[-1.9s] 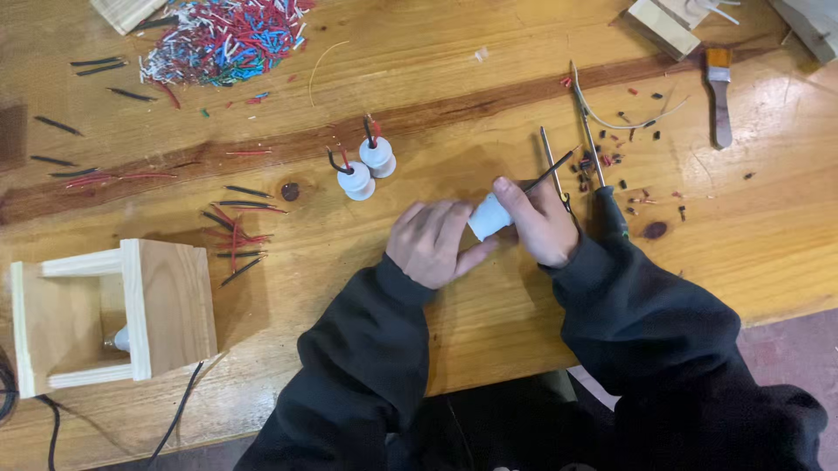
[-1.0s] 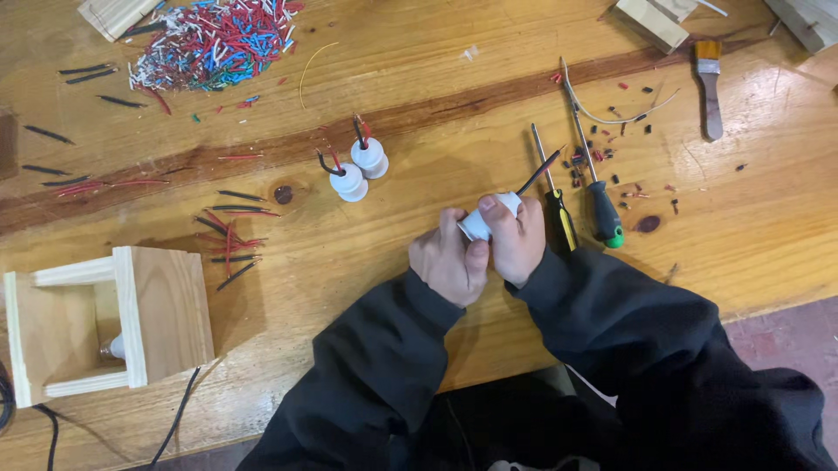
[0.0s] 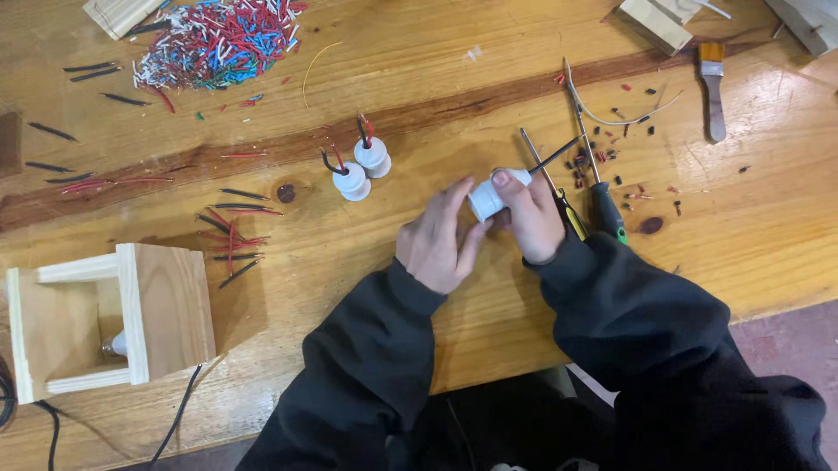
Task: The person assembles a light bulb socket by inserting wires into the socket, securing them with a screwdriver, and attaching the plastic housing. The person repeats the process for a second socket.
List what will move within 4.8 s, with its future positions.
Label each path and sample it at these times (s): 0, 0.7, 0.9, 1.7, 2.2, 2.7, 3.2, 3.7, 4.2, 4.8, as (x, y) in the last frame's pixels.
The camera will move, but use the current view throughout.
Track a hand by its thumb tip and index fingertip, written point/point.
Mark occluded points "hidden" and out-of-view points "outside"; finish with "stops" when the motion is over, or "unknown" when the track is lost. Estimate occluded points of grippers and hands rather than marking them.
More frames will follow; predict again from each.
white flared socket ring: (483, 201) (473, 217) (474, 206) (463, 199) (457, 207) (497, 143) (485, 143) stops
white threaded socket sleeve: hidden hidden hidden (506, 171) (508, 161) (546, 124) (512, 159) (457, 214) stops
white domed socket cap: (515, 181) (509, 190) (513, 185) (531, 169) (533, 160) (569, 130) (536, 143) (476, 201) stops
metal socket core with red wire: hidden hidden hidden (494, 176) (497, 165) (533, 130) (489, 174) (445, 218) stops
short black wire: (555, 154) (551, 164) (555, 160) (583, 171) (586, 163) (622, 133) (583, 120) (521, 184) (518, 185) (514, 191)
left hand: (489, 221)/(468, 175) (471, 213)/(471, 217) (484, 225)/(459, 183) (466, 211)/(459, 194) (470, 210)/(458, 181) (508, 160)/(493, 115) (520, 197)/(487, 134) (475, 223)/(456, 191) (470, 223)/(452, 185) (462, 225)/(462, 205)
right hand: (499, 174)/(492, 197) (485, 185)/(487, 210) (489, 186)/(494, 212) (505, 174)/(503, 178) (503, 170)/(497, 150) (538, 129)/(541, 115) (517, 156)/(519, 142) (480, 215)/(468, 184) (474, 219)/(467, 184) (473, 219)/(468, 186)

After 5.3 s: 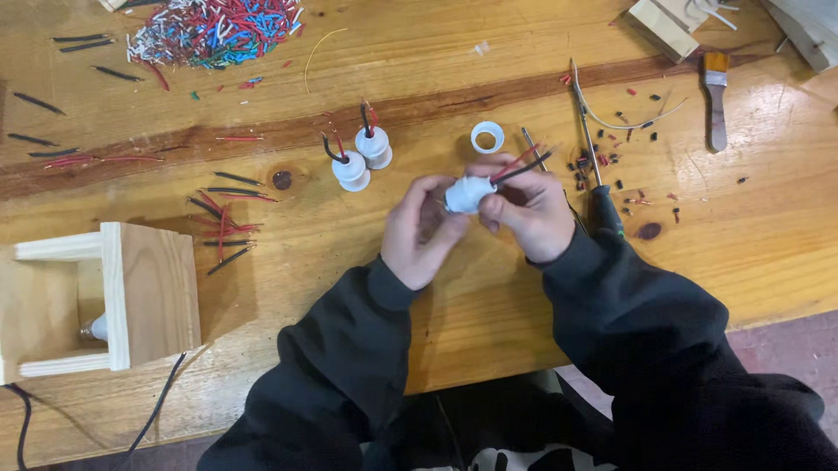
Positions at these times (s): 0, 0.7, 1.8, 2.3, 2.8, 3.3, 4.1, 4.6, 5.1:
metal socket core with red wire: (441, 206) (443, 205) hidden hidden hidden hidden hidden hidden (465, 196)
left hand: (454, 211)/(458, 191) (460, 212)/(447, 190) (451, 209)/(451, 202) (462, 212)/(451, 181) (466, 215)/(457, 186) (456, 201)/(456, 198) (468, 214)/(459, 210) (460, 210)/(457, 201) (448, 195)/(459, 207)
right hand: (475, 211)/(466, 179) (479, 205)/(469, 179) (480, 207)/(472, 181) (479, 202)/(475, 178) (477, 203)/(478, 177) (473, 203)/(475, 179) (477, 204)/(479, 178) (476, 203)/(480, 178) (482, 198)/(484, 172)

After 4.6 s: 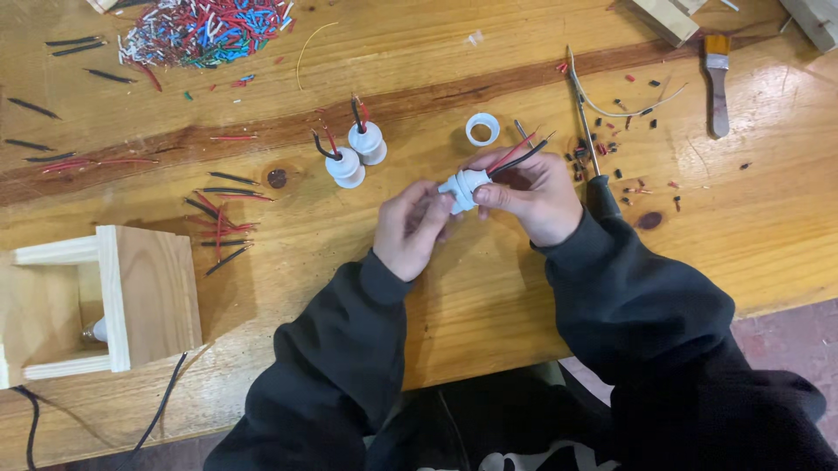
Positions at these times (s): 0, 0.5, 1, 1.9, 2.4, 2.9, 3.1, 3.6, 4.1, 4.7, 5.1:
white threaded socket sleeve: (452, 194) (449, 197) (467, 190) (497, 162) (492, 160) hidden hidden hidden hidden (493, 160) (493, 160)
white domed socket cap: (474, 183) (477, 178) (545, 117) (540, 121) (533, 125) (494, 164) (482, 171) (472, 182) (490, 160) (513, 140) (557, 104)
metal socket core with red wire: hidden (458, 189) (516, 128) (510, 131) (503, 135) (471, 178) (461, 183) (448, 195) (445, 187) (438, 185) (412, 175)
short black wire: (521, 158) (524, 154) (604, 104) (596, 106) (589, 108) (541, 138) (529, 148) (517, 157) (520, 142) (478, 164) (457, 144)
left hand: (454, 203)/(451, 194) (441, 188)/(454, 199) (478, 201)/(460, 166) (510, 184)/(481, 149) (502, 182)/(476, 150) (488, 197)/(455, 144) (477, 193)/(463, 158) (464, 200)/(451, 173) (455, 195)/(442, 169) (447, 192)/(435, 167) (422, 185)/(413, 160)
right hand: (470, 195)/(473, 169) (475, 190)/(477, 164) (546, 121)/(548, 100) (534, 124)/(539, 100) (527, 128)/(532, 104) (490, 174)/(492, 143) (480, 197)/(479, 154) (465, 211)/(464, 165) (482, 192)/(485, 144) (499, 165)/(503, 121) (569, 112)/(553, 76)

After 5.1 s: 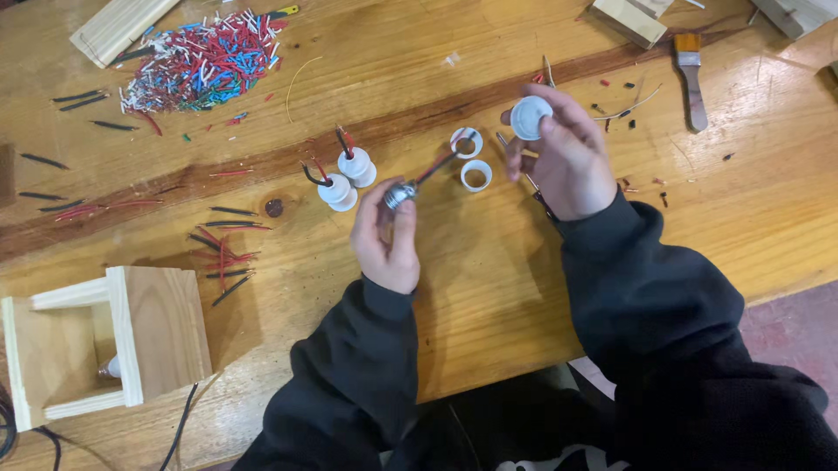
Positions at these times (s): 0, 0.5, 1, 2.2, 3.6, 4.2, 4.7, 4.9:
white domed socket cap: (530, 118) (495, 183) (489, 213) stops
metal socket core with red wire: (399, 195) (398, 185) (416, 192) (462, 215) (456, 218) (448, 217) (418, 214) (408, 212)
short black wire: (440, 162) (405, 130) (396, 141) (487, 164) (488, 184) (440, 184) (435, 166) (418, 162)
yellow and black screwdriver: (537, 194) (537, 194) (537, 194) (537, 194) (537, 194) (537, 194) (550, 208) (551, 212)
left hand: (409, 204)/(400, 181) (384, 188)/(393, 172) (423, 202)/(409, 180) (449, 219)/(462, 200) (464, 226)/(458, 202) (464, 226)/(450, 188) (445, 208)/(431, 201) (410, 202)/(412, 195)
right hand: (541, 125)/(524, 92) (497, 204)/(485, 165) (494, 225)/(487, 198) (477, 192)/(478, 178) (475, 212)/(488, 195) (539, 146)/(544, 135) (538, 226)/(554, 205) (539, 222)/(558, 203)

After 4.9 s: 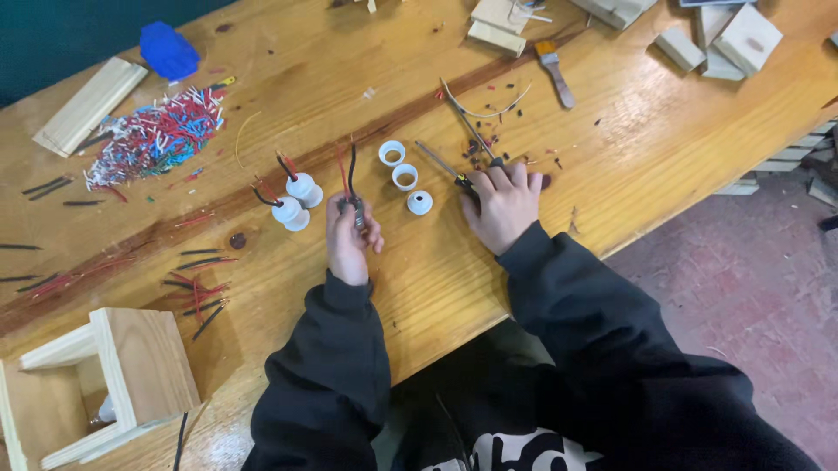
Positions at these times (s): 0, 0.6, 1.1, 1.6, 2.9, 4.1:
metal socket core with red wire: (354, 212) (340, 219) (320, 223) stops
short black wire: (352, 169) (351, 189) (339, 216) (339, 219) (351, 209) (348, 213)
yellow and black screwdriver: (461, 181) (435, 167) (398, 233) (397, 232) (397, 222) (397, 212)
left hand: (353, 203)/(354, 198) (329, 219)/(342, 205) (288, 218)/(321, 209) (289, 219)/(320, 213) (297, 217)/(326, 210) (300, 218)/(325, 211)
right hand: (464, 199)/(473, 179) (456, 173)/(438, 161) (416, 227)/(394, 233) (414, 228)/(396, 237) (411, 214)/(408, 237) (415, 218)/(409, 215)

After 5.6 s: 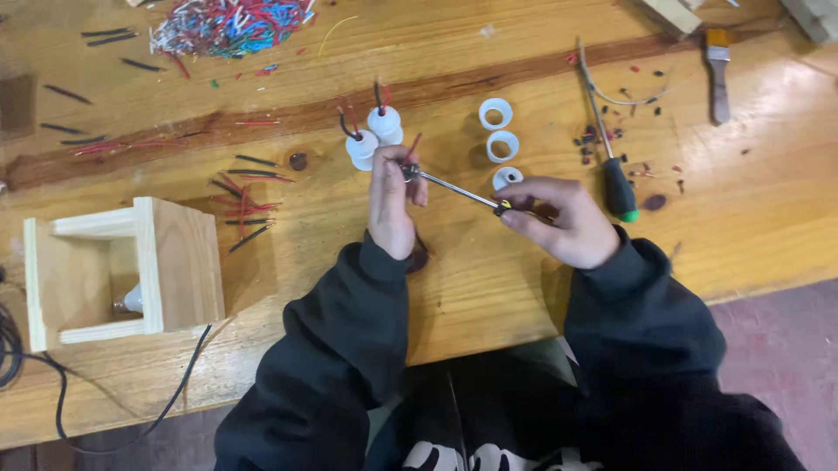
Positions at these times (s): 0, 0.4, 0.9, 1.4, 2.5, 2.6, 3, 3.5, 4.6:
metal socket core with red wire: (409, 171) (401, 162) (402, 166) (404, 169) (407, 198) (407, 198) (407, 199) (411, 200) (417, 204)
short black wire: (420, 243) (420, 243) (420, 243) (428, 242) (475, 210) (475, 210) (473, 213) (470, 210) (465, 217)
yellow and black screwdriver: (503, 207) (567, 191) (560, 188) stops
left hand: (386, 165)/(409, 159) (416, 169)/(407, 143) (422, 172)/(400, 155) (424, 174)/(404, 157) (456, 190)/(426, 200) (455, 191)/(425, 200) (455, 189)/(425, 200) (456, 190)/(429, 199) (467, 202)/(436, 213)
right hand: (507, 213)/(497, 202) (566, 197)/(572, 181) (521, 208)/(531, 194) (436, 248)/(443, 252) (494, 237)/(496, 244) (495, 238)/(498, 244) (493, 240)/(494, 245) (474, 237)/(483, 223) (468, 222)/(470, 227)

